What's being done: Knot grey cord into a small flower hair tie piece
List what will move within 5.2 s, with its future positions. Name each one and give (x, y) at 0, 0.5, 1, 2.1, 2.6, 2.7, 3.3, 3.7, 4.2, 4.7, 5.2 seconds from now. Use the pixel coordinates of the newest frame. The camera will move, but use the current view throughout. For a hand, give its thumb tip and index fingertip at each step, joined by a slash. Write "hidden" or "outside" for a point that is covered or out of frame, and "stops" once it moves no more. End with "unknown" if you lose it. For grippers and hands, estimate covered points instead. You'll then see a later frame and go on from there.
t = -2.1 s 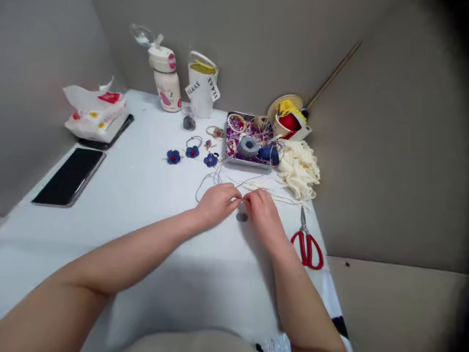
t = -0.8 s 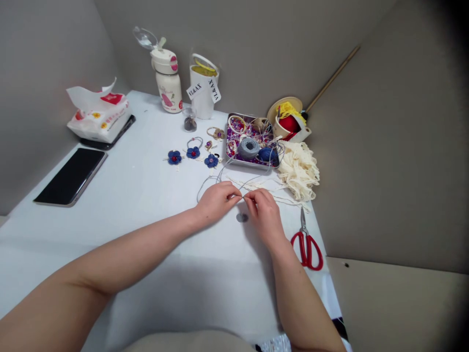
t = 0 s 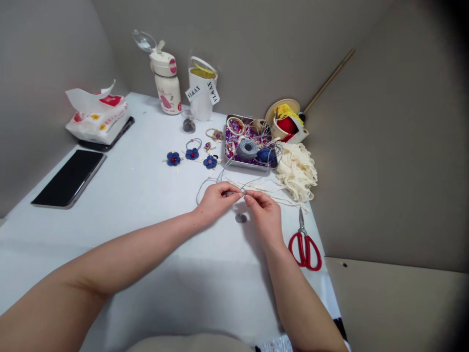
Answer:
grey cord with small knotted petal: (243, 192) (245, 195) (241, 200) (245, 195) (242, 201) (241, 202) (244, 193) (244, 195) (243, 199) (243, 197) (243, 195)
left hand: (244, 195)/(242, 196) (241, 196)/(242, 196) (237, 201)/(241, 203) (241, 197)/(243, 198) (238, 202)/(240, 204) (238, 203)/(239, 205) (243, 194)/(240, 196) (243, 197)/(241, 197) (238, 199)/(241, 202) (239, 197)/(240, 200) (242, 197)/(240, 198)
right hand: (247, 197)/(247, 193) (251, 195)/(248, 197) (247, 202)/(242, 204) (251, 197)/(249, 198) (246, 203)/(243, 207) (246, 204)/(242, 207) (247, 197)/(247, 195) (248, 196)/(246, 198) (249, 202)/(247, 204) (250, 199)/(246, 199) (247, 197)/(245, 197)

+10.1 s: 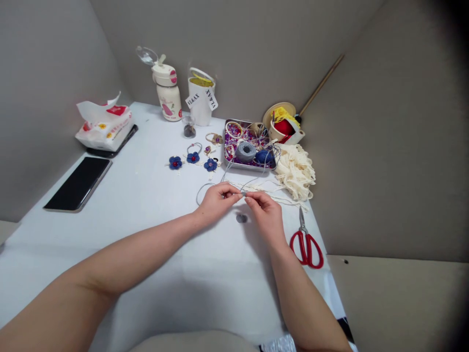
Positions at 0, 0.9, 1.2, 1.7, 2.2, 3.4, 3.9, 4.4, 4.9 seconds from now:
grey cord with small knotted petal: (243, 194) (243, 200) (242, 203) (244, 194) (246, 195) (244, 192) (246, 195) (244, 198) (243, 201)
right hand: (249, 198)/(246, 196) (248, 202)/(246, 204) (247, 204)/(244, 207) (247, 198)/(246, 196) (251, 198)/(250, 201) (249, 197)/(248, 194) (249, 196)/(248, 197) (250, 200)/(249, 203) (250, 202)/(246, 204)

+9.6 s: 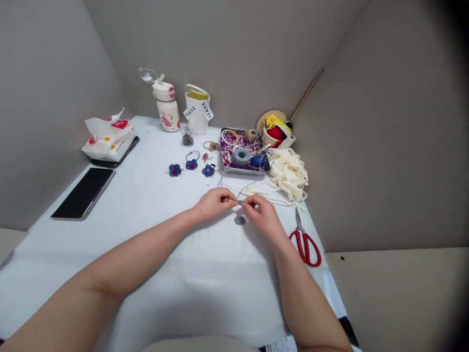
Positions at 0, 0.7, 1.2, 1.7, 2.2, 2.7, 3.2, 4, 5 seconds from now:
right hand: (245, 204)/(244, 207) (244, 199)/(243, 198) (244, 199)/(243, 201) (245, 201)/(244, 204) (244, 205)/(243, 208) (243, 199)/(243, 197) (246, 199)/(246, 201) (244, 206)/(244, 210) (247, 204)/(245, 207)

